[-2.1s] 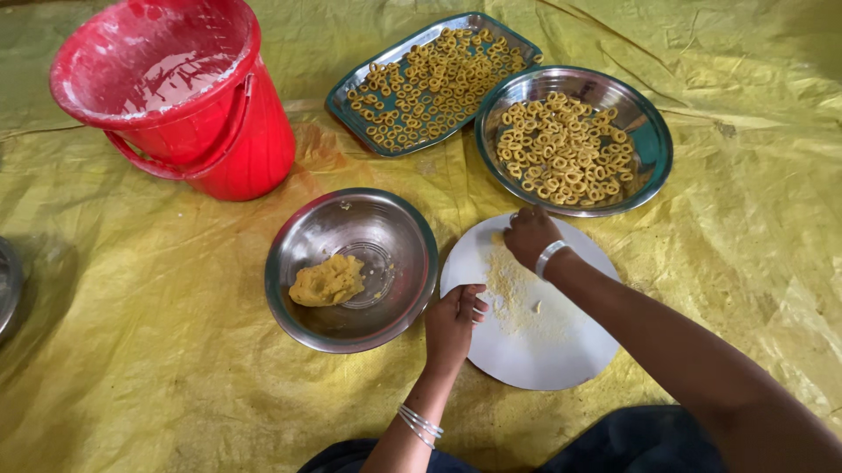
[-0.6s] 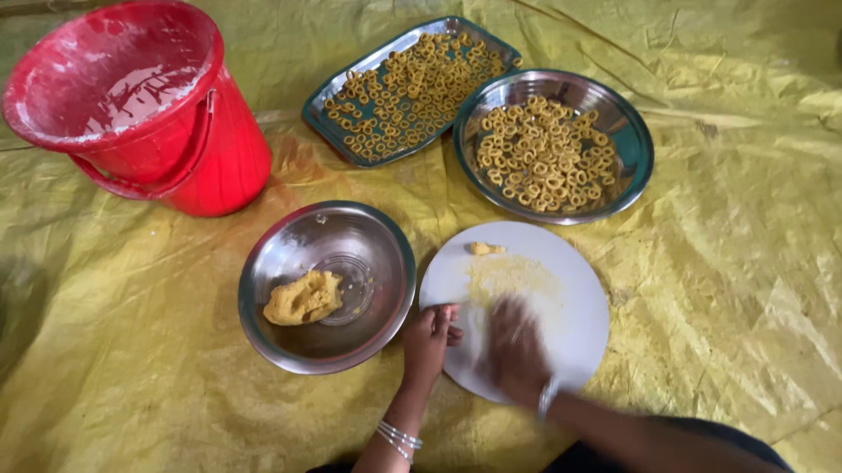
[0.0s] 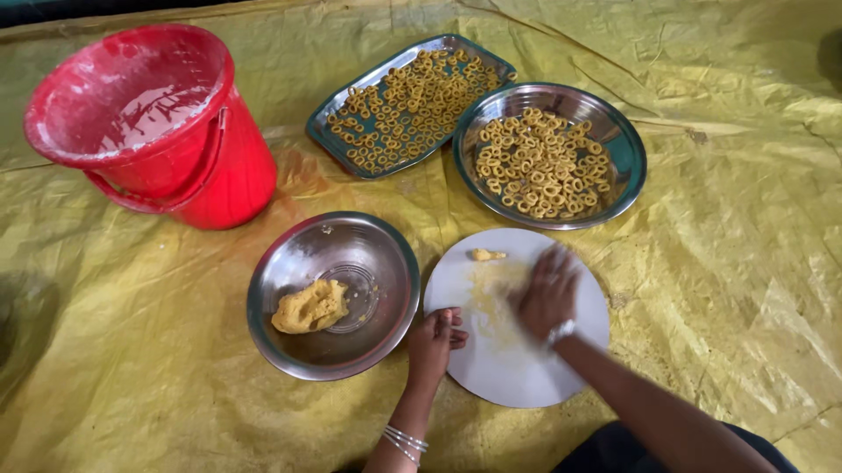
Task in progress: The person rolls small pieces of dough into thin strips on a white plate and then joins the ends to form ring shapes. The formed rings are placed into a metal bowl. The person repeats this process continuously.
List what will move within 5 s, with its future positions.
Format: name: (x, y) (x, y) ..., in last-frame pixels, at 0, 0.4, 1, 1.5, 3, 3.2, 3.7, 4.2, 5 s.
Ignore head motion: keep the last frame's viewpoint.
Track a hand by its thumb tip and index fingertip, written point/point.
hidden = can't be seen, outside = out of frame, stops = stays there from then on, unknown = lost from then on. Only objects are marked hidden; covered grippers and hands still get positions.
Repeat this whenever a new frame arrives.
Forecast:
yellow dough strip or ring: hidden hidden (522, 362) hidden (534, 364) (531, 361) (522, 354) (516, 351) (506, 336)
right hand: (507, 290)/(551, 253) (474, 395)/(490, 341) (451, 379)/(477, 318) (482, 334)/(502, 282) (463, 387)/(473, 328) (493, 309)/(507, 259) (476, 416)/(486, 349) (477, 408)/(496, 344) (513, 374)/(528, 317)

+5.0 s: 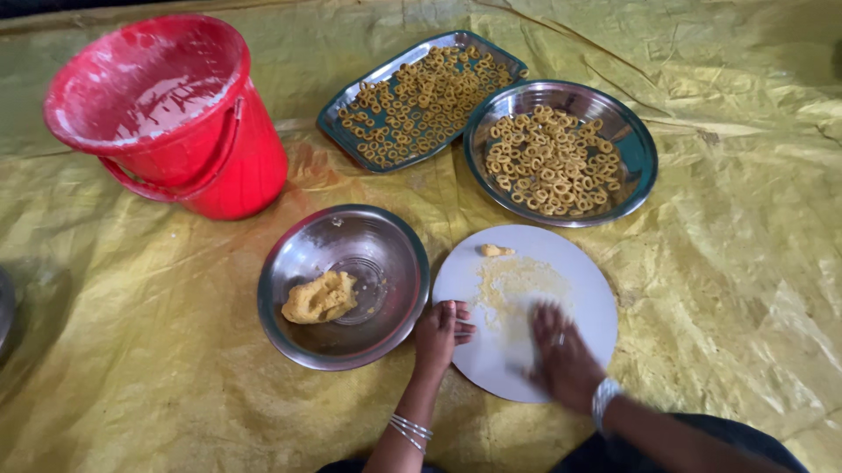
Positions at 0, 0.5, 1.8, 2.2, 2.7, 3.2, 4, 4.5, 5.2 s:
yellow dough strip or ring: (517, 334) (511, 324) hidden hidden (532, 293) (521, 276) (510, 328) (520, 323) (523, 326)
left hand: (451, 304)/(465, 311) (452, 301)/(465, 308) (432, 296)/(449, 299) (422, 294)/(442, 294) (424, 295)/(445, 295) (462, 307)/(478, 314) (503, 316)/(505, 313) (517, 316)/(521, 318) (523, 321)/(517, 317)
right hand: (524, 372)/(540, 316) (503, 391)/(524, 325) (465, 350)/(483, 297) (473, 321)/(496, 270) (536, 258)/(558, 225) (513, 276)/(516, 270) (535, 327)/(532, 320) (540, 331)/(541, 321) (544, 331)/(545, 325)

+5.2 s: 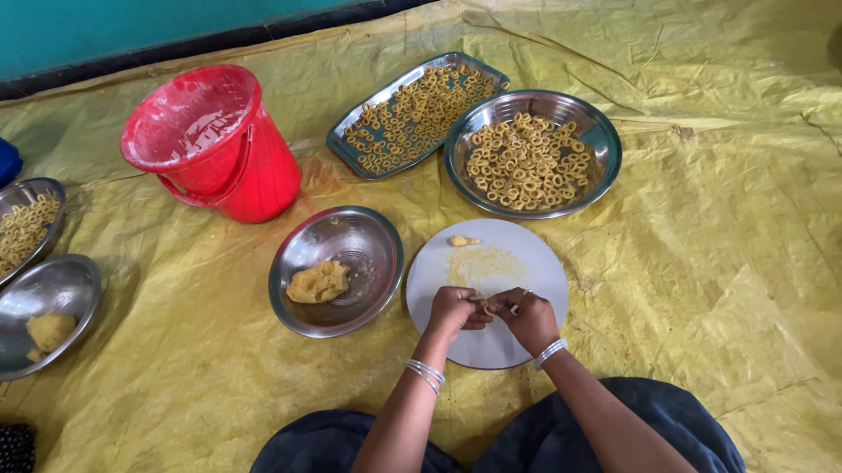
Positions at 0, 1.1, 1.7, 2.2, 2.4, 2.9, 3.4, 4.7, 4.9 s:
yellow dough strip or ring: (483, 305) (490, 324) (484, 310) (516, 194) (518, 143) hidden hidden hidden hidden
yellow dough strip or ring: hidden hidden (510, 307) (505, 304) (507, 305) (503, 309) (486, 305) (493, 324) (492, 327)
left hand: (483, 301)/(483, 299) (487, 314)/(468, 288) (477, 302)/(485, 304) (519, 186)/(510, 201) (525, 140)/(522, 133) (501, 314)/(512, 316) (476, 299)/(482, 298) (491, 312)/(486, 298) (490, 314)/(484, 300)
right hand: (493, 307)/(495, 301) (495, 319)/(486, 309) (510, 295)/(506, 288) (508, 299)/(503, 292) (507, 300)/(504, 293) (505, 307)/(502, 287) (494, 308)/(494, 298) (499, 317)/(492, 312) (495, 319)/(490, 318)

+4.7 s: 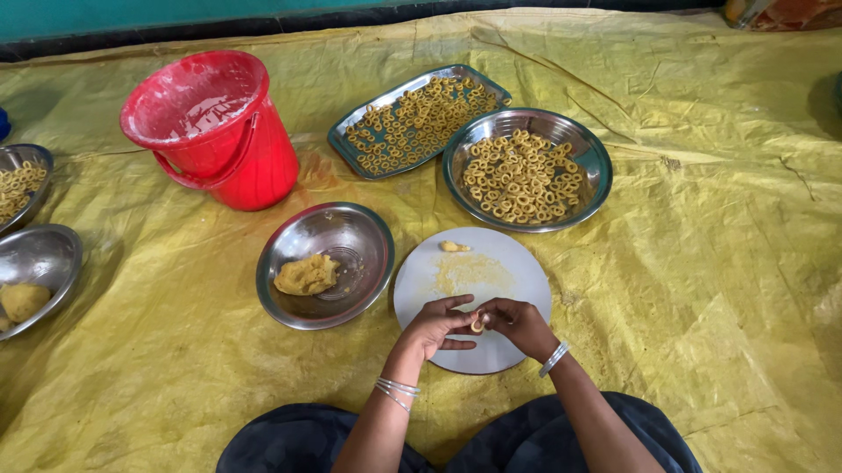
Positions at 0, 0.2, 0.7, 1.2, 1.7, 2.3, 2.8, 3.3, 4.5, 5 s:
small yellow dough lump: (454, 247) (454, 247) (454, 247) (454, 247) (456, 248) (459, 249) (485, 297) (465, 303) (451, 250) (451, 250)
left hand: (476, 312)/(473, 299) (475, 314)/(470, 301) (471, 311)/(470, 301) (472, 310)/(473, 304) (519, 173)/(504, 160) (455, 253)/(455, 246) (486, 289)/(483, 287) (472, 293)/(472, 294) (434, 267)/(433, 237) (427, 354)/(412, 294)
right hand: (483, 318)/(478, 313) (479, 320)/(475, 319) (486, 306)/(479, 310) (507, 288)/(495, 301) (501, 297)/(496, 304) (500, 304)/(498, 306) (502, 295)/(500, 283) (515, 297)/(510, 293) (500, 299)/(499, 291) (462, 328)/(498, 290)

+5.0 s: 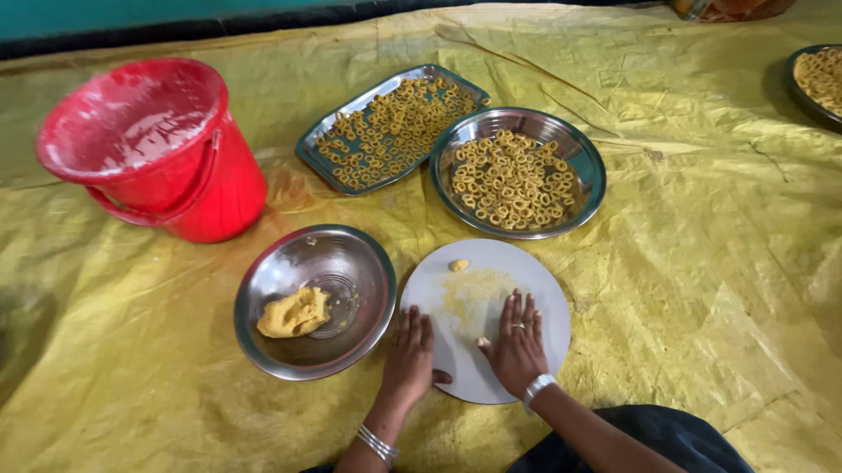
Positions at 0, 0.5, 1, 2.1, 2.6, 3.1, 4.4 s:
left hand: (448, 374)/(426, 311) (435, 379)/(412, 309) (451, 349)/(415, 300) (453, 364)/(418, 303) (452, 373)/(421, 305) (447, 377)/(420, 302) (437, 380)/(412, 300)
right hand: (481, 342)/(514, 299) (463, 373)/(493, 330) (465, 366)/(487, 312) (481, 289)/(502, 248) (467, 330)/(488, 276) (455, 344)/(469, 291) (474, 285)/(494, 240)

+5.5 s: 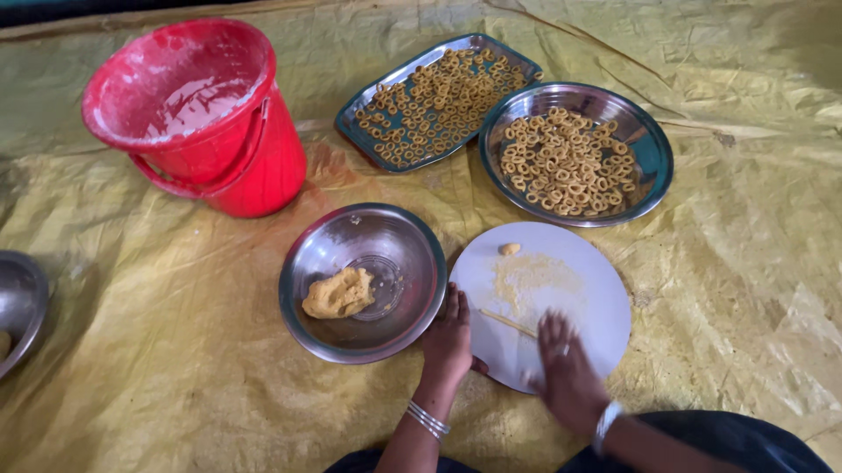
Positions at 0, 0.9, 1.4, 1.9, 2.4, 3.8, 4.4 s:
thin yellow dough strip: (513, 325) (529, 282) (531, 321) (549, 316) (547, 336) (525, 332) (527, 333)
left hand: (483, 371)/(456, 291) (455, 290)/(455, 276) (446, 288)/(448, 272) (448, 287)/(450, 273) (448, 289)/(447, 275) (445, 290)/(424, 256) (445, 293)/(425, 258)
right hand: (523, 381)/(542, 325) (531, 296)/(563, 258) (566, 349)/(569, 325) (531, 356)/(544, 305) (482, 376)/(497, 323) (534, 328)/(559, 279) (554, 304)/(579, 260)

